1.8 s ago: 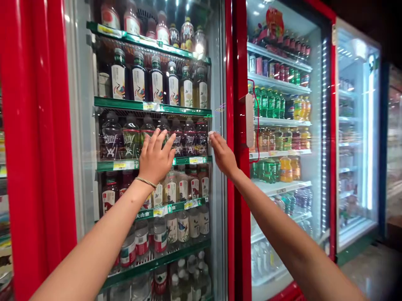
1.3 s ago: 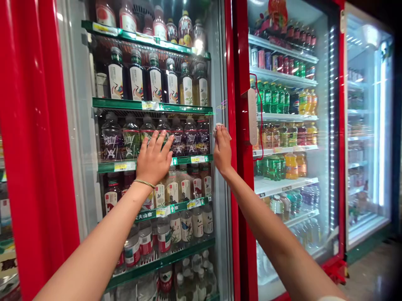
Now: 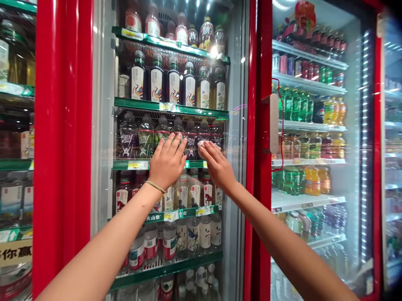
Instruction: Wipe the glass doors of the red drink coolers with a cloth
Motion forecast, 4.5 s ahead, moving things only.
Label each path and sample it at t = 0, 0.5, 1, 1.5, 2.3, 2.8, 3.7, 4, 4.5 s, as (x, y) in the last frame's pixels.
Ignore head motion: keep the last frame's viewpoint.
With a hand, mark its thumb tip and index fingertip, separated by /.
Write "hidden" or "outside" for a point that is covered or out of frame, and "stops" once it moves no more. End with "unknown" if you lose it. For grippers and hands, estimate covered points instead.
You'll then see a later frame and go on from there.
small white wiping cloth: (202, 144) (198, 139) (199, 127) (181, 122) (173, 121) (157, 127) (144, 132) (150, 130) (136, 120)
left hand: (184, 157)/(187, 139) (160, 153)/(165, 139) (146, 153)/(152, 139) (145, 154)/(151, 140) (141, 152)/(146, 142) (138, 155)/(144, 144) (124, 159)/(125, 145) (117, 159)/(120, 146) (111, 160)/(116, 145)
right hand: (213, 156)/(205, 141) (203, 151)/(191, 137) (202, 144)/(192, 128) (188, 143)/(176, 127) (183, 139)/(170, 126) (172, 145)/(156, 133) (156, 152)/(140, 136) (159, 149)/(142, 133) (148, 145)/(130, 130)

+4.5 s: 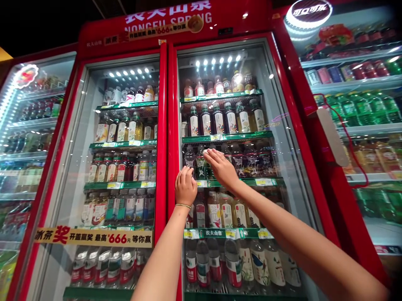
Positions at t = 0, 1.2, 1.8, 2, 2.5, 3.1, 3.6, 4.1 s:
small white wiping cloth: (205, 151) (192, 161) (248, 153) (293, 155) (181, 165) (293, 156) (189, 168) (299, 159)
left hand: (191, 179)/(193, 169) (179, 181)/(182, 170) (192, 185)/(197, 173) (193, 184)/(197, 172) (180, 181)/(182, 168) (201, 176)/(200, 164) (190, 178)/(189, 167) (198, 178)/(199, 166)
right hand: (214, 168)/(203, 158) (200, 172)/(188, 164) (258, 167)/(247, 154) (291, 166)/(288, 151) (188, 177)/(182, 166) (294, 169)/(289, 152) (193, 181)/(187, 170) (300, 171)/(294, 155)

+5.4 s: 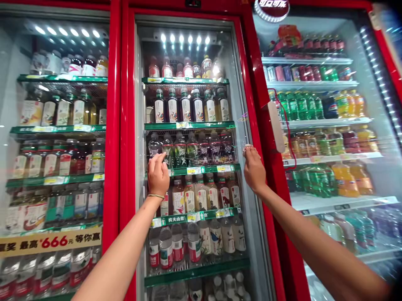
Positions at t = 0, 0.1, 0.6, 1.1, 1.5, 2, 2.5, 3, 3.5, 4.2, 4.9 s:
small white wiping cloth: (247, 148) (226, 147) (137, 164) (233, 151) (227, 169) (231, 162) (241, 165) (220, 175) (195, 173) (184, 173) (184, 169)
left hand: (163, 164)/(166, 154) (158, 164)/(161, 154) (122, 165)/(128, 154) (193, 171)/(200, 161) (201, 182)/(206, 169) (213, 187)/(218, 173) (211, 189)/(212, 173) (183, 193)/(190, 180) (162, 192)/(166, 180) (155, 193)/(159, 183) (151, 193)/(156, 184)
right hand: (247, 160)/(243, 145) (228, 159)/(224, 144) (146, 177)/(136, 167) (239, 164)/(231, 150) (236, 181)/(228, 167) (242, 179)/(234, 166) (241, 184)/(237, 166) (225, 187)/(216, 171) (208, 183)/(195, 172) (194, 189)/(184, 177) (191, 184)/(180, 173)

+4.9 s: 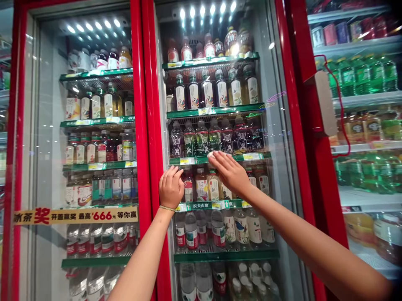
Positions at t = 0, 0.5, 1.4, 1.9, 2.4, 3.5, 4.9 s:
small white wiping cloth: (211, 156) (203, 152) (179, 154) (223, 157) (268, 147) (255, 150) (205, 159)
left hand: (179, 179)/(183, 170) (179, 179)/(183, 170) (155, 177)/(162, 167) (164, 179)/(170, 169) (191, 176)/(197, 165) (223, 174)/(230, 163) (196, 177)/(203, 165)
right hand: (218, 170)/(207, 158) (212, 168)/(201, 154) (187, 170)/(175, 159) (233, 172)/(222, 159) (264, 162)/(267, 144) (265, 166)/(256, 151) (214, 173)/(204, 162)

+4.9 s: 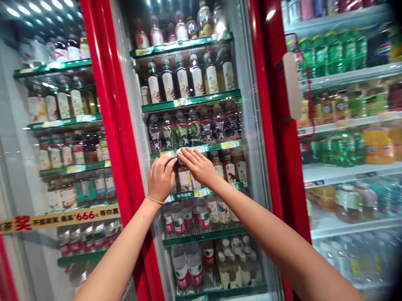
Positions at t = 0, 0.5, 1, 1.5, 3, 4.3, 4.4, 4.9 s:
small white wiping cloth: (180, 152) (254, 139) (182, 145) (143, 180) (173, 169) (204, 172) (211, 167) (216, 159)
left hand: (171, 170)/(177, 158) (208, 165)/(215, 155) (157, 170)/(164, 158) (130, 188)/(136, 175) (151, 193)/(154, 185) (184, 172)/(187, 166) (185, 173)/(189, 167) (188, 175)/(191, 169)
right hand: (189, 164)/(178, 155) (255, 153)/(251, 137) (187, 161)/(179, 146) (153, 188)/(139, 181) (179, 176)/(175, 173) (207, 175)/(204, 173) (210, 171)/(208, 169) (217, 167)/(214, 163)

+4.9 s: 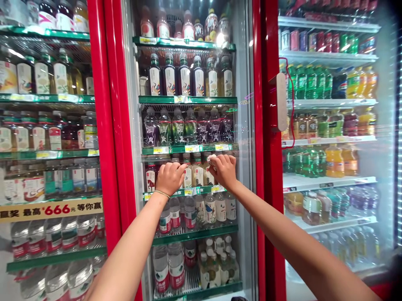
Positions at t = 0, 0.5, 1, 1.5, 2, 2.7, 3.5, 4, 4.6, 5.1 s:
small white wiping cloth: (211, 158) (213, 155) (218, 160) (229, 169) (236, 170) (250, 158) (200, 158) (136, 167) (205, 160) (251, 162)
left hand: (182, 171)/(185, 166) (182, 171)/(185, 166) (182, 171)/(185, 167) (182, 172)/(185, 167) (182, 171)/(184, 167) (182, 172)/(184, 168) (173, 170)/(175, 169) (117, 181)/(121, 177) (159, 179)/(162, 177) (184, 177)/(185, 174)
right hand: (211, 166)/(208, 162) (214, 164)/(211, 159) (221, 168)/(218, 163) (231, 173)/(228, 170) (238, 173)/(236, 170) (249, 166)/(246, 162) (199, 164)/(196, 161) (138, 174)/(136, 173) (205, 166)/(202, 163) (250, 169)/(249, 164)

